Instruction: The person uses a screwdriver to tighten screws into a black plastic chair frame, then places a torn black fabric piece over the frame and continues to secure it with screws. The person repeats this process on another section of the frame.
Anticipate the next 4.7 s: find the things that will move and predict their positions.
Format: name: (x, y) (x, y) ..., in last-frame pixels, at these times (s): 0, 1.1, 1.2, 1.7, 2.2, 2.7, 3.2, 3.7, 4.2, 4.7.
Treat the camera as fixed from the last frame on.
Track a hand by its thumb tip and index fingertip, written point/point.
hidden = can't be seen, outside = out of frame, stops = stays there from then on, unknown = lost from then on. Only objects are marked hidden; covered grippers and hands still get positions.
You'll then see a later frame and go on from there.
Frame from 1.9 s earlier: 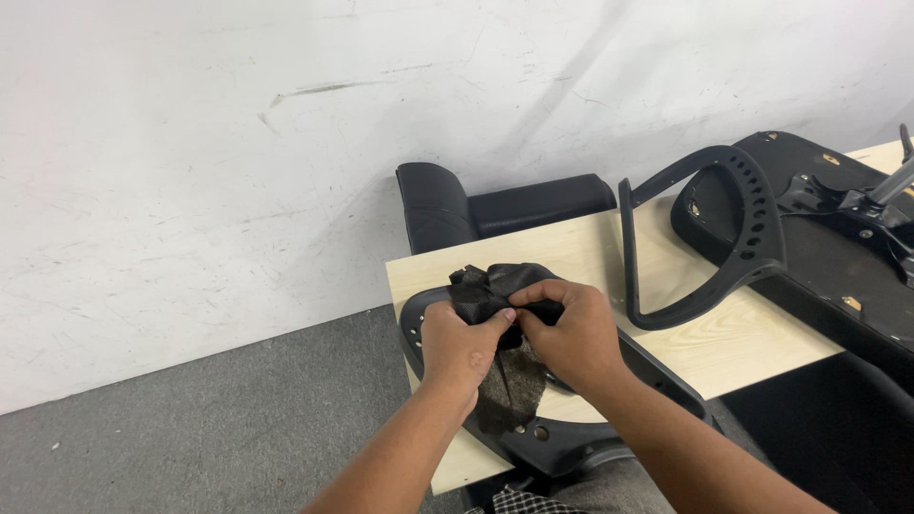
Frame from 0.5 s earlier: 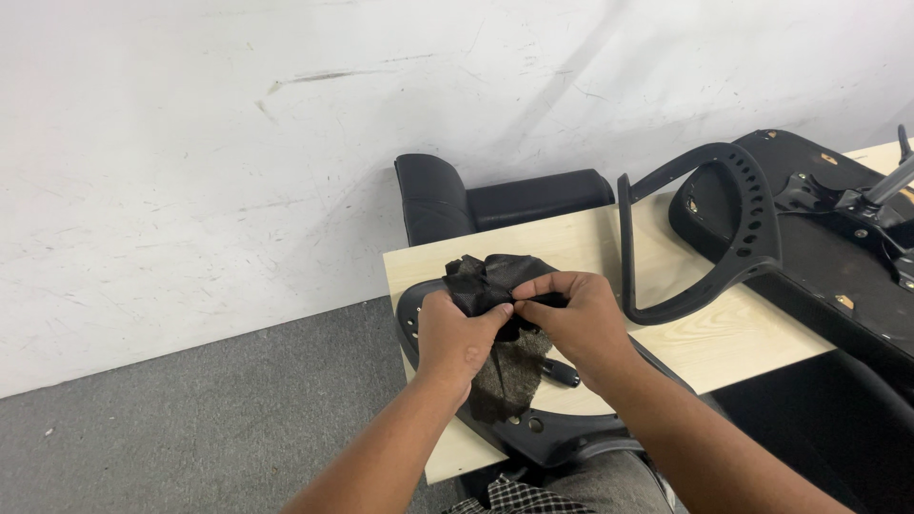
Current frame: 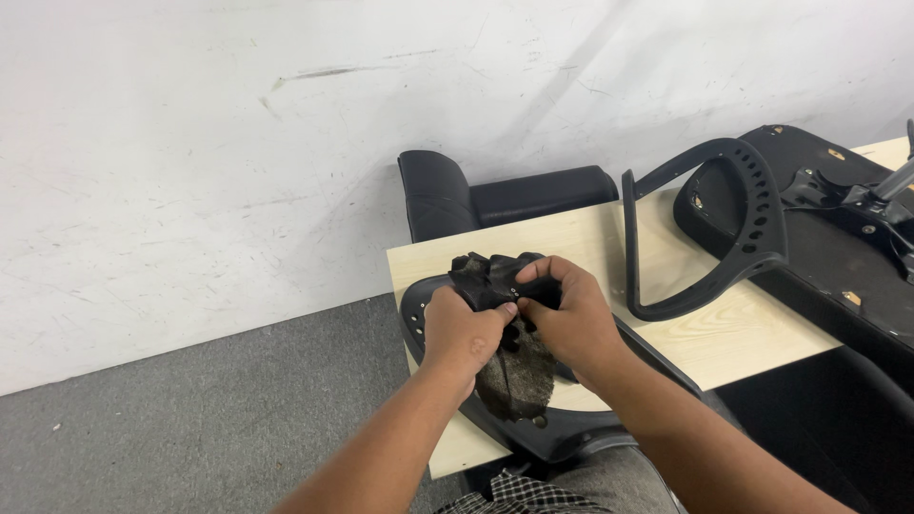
left hand: (513, 308)/(495, 308) (507, 309)/(484, 315) (508, 306)/(495, 310) (512, 307)/(485, 311) (511, 310)/(474, 314) (510, 314)/(480, 322) (505, 314)/(481, 325) (512, 307)/(470, 308) (515, 306)/(493, 304) (521, 306)/(487, 307)
right hand: (519, 302)/(517, 285) (517, 299)/(530, 265) (516, 296)/(535, 264) (520, 300)/(521, 300) (517, 304)/(530, 311) (513, 307)/(539, 320) (508, 302)/(535, 320) (519, 298)/(522, 308) stops

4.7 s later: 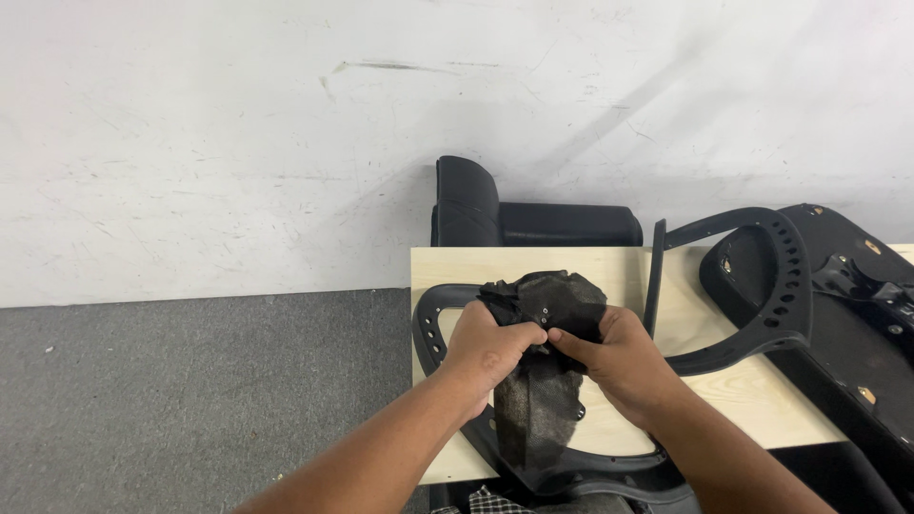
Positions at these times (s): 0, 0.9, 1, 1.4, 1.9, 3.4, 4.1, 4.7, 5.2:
torn black fabric piece: (541, 357) (544, 357) (545, 355) (549, 355) (554, 354) (546, 353) (542, 353) (543, 329) (549, 320)
left hand: (546, 332)/(508, 326) (545, 338)/(503, 328) (540, 340)/(517, 338) (551, 336)/(541, 353) (556, 338)/(545, 347) (549, 335)/(540, 341) (537, 336)/(520, 339) (527, 295)/(528, 306) (534, 294)/(531, 295)
right hand: (550, 332)/(545, 334) (557, 339)/(557, 347) (554, 337)/(557, 344) (564, 336)/(562, 336) (565, 339)/(578, 352) (562, 338)/(574, 359) (563, 327)/(556, 334) (597, 306)/(582, 308) (570, 338)/(569, 336)

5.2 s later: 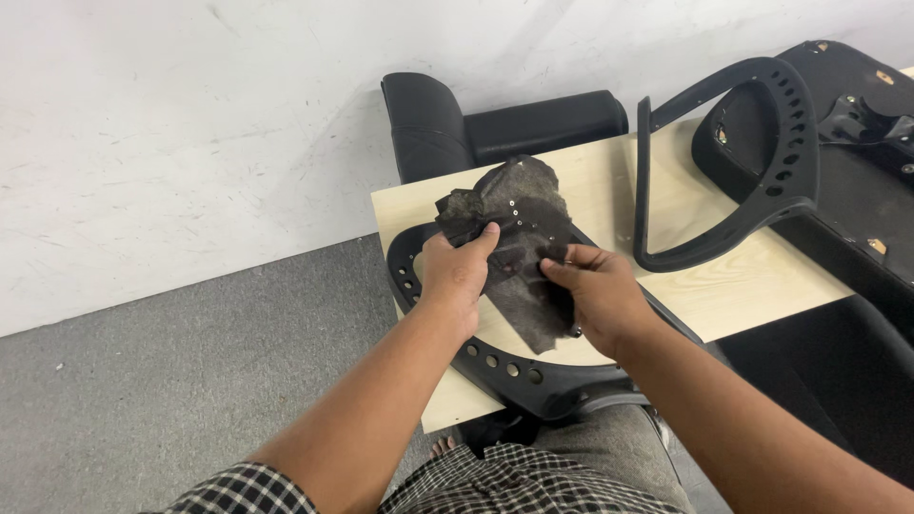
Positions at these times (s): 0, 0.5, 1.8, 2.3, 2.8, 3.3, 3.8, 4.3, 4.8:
torn black fabric piece: (518, 247) (549, 225) (589, 206) (588, 205) (581, 199) (565, 206) stops
black-handled screwdriver: (576, 330) (576, 330) (576, 330) (576, 330) (576, 330) (516, 307) (511, 331) (500, 310) (449, 282)
left hand: (496, 223)/(496, 225) (511, 223)/(516, 229) (537, 208)/(513, 203) (511, 222)/(508, 223) (504, 229)/(500, 238) (462, 293)/(446, 295) (442, 373)/(455, 325) (428, 325)/(407, 275) (441, 349)/(400, 276)
right hand: (545, 261)/(543, 260) (571, 219)/(573, 216) (608, 217)/(606, 217) (612, 245)/(632, 244) (610, 244)/(629, 225) (553, 323)/(552, 298) (552, 363)/(555, 328) (543, 314)/(552, 291) (507, 262)/(515, 237)

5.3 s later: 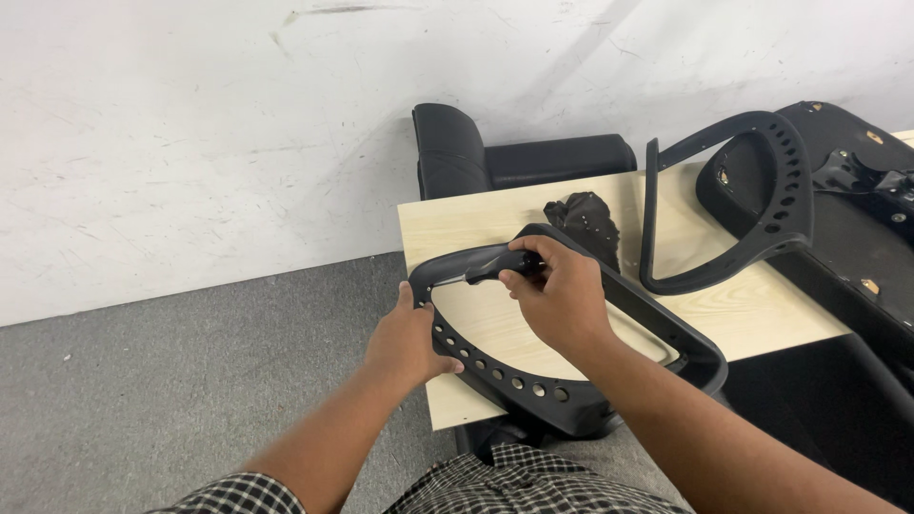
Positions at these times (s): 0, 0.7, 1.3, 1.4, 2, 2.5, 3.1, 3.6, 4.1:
black-handled screwdriver: (488, 268) (484, 270) (477, 275) (477, 275) (453, 276) (454, 279) (442, 293) (450, 282) (458, 284)
black plastic chair armrest frame with holes: (560, 333) (567, 333) (573, 330) stops
left hand: (461, 377)/(421, 311) (471, 383)/(435, 332) (470, 380)/(442, 340) (464, 378)/(442, 340) (468, 372)/(438, 346) (465, 373)/(439, 348) (455, 347)/(443, 343) (439, 333)/(432, 307) (446, 335)/(416, 281)
right hand: (505, 277)/(513, 253) (495, 277)/(501, 250) (485, 275)/(493, 247) (484, 273)/(490, 246) (456, 266)/(458, 256) (447, 255)/(473, 251) (431, 264)/(451, 256) (445, 254)/(477, 265) (449, 264)/(471, 255)

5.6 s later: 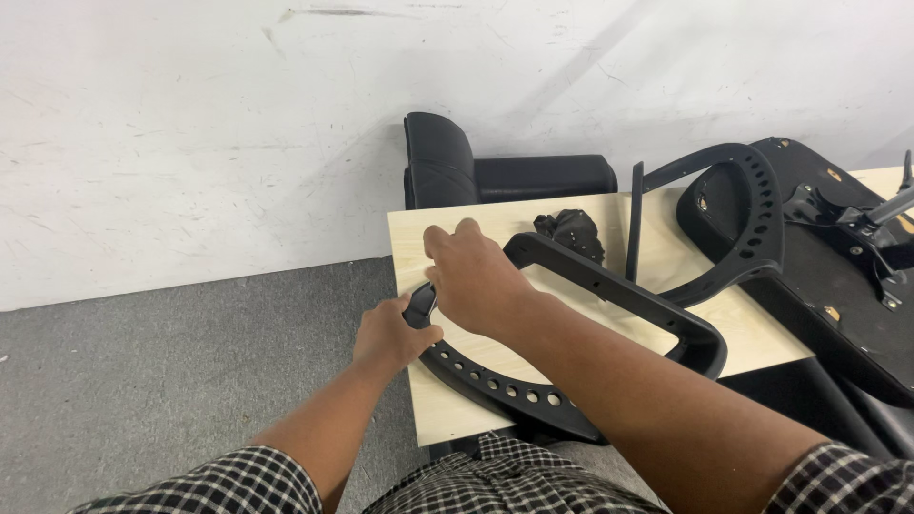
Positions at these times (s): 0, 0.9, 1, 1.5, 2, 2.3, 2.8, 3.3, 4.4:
black-handled screwdriver: (433, 296) (440, 288) (440, 284) (445, 282) (450, 288) (443, 276) (435, 283) (435, 288) (426, 290)
black plastic chair armrest frame with holes: (560, 338) (556, 339) (557, 339) (557, 343) (554, 345) (552, 342) (547, 342) (545, 341) (538, 344)
left hand: (437, 340)/(404, 300) (439, 349)/(412, 297) (438, 349)/(413, 297) (430, 332)/(422, 311) (420, 328)/(421, 321) (419, 329)/(416, 320) (417, 327)/(415, 318) (416, 327)/(413, 320) (415, 336)/(405, 332)
right hand: (433, 275)/(445, 258) (433, 272)/(457, 268) (443, 282)/(449, 277) (438, 253)/(467, 251) (449, 258)/(473, 274) (460, 272)/(448, 267) (442, 272)/(441, 266) (418, 254)/(459, 270) (427, 287)/(422, 258)

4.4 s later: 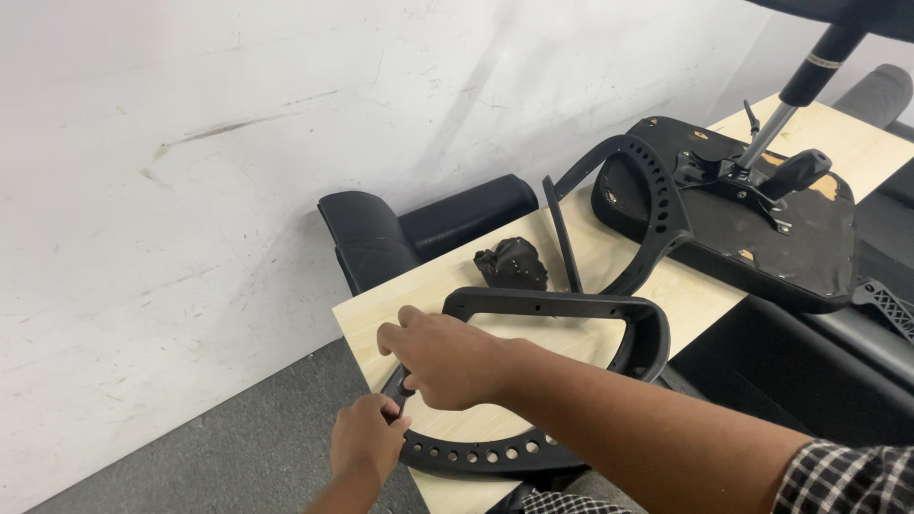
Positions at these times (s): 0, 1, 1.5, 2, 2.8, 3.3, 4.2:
black-handled screwdriver: (407, 388) hidden hidden hidden (402, 396) (409, 390) (416, 367)
left hand: (406, 421)/(394, 419) (405, 427)/(393, 428) (406, 429)/(393, 428) (399, 427)/(381, 422) (401, 427)/(384, 429) (390, 431)/(372, 419) (369, 392)/(374, 406)
right hand: (408, 386)/(392, 356) (377, 382)/(403, 360) (393, 394)/(407, 368) (389, 394)/(403, 373) (390, 377)/(409, 362) (401, 376)/(413, 365) (421, 368)/(409, 348)

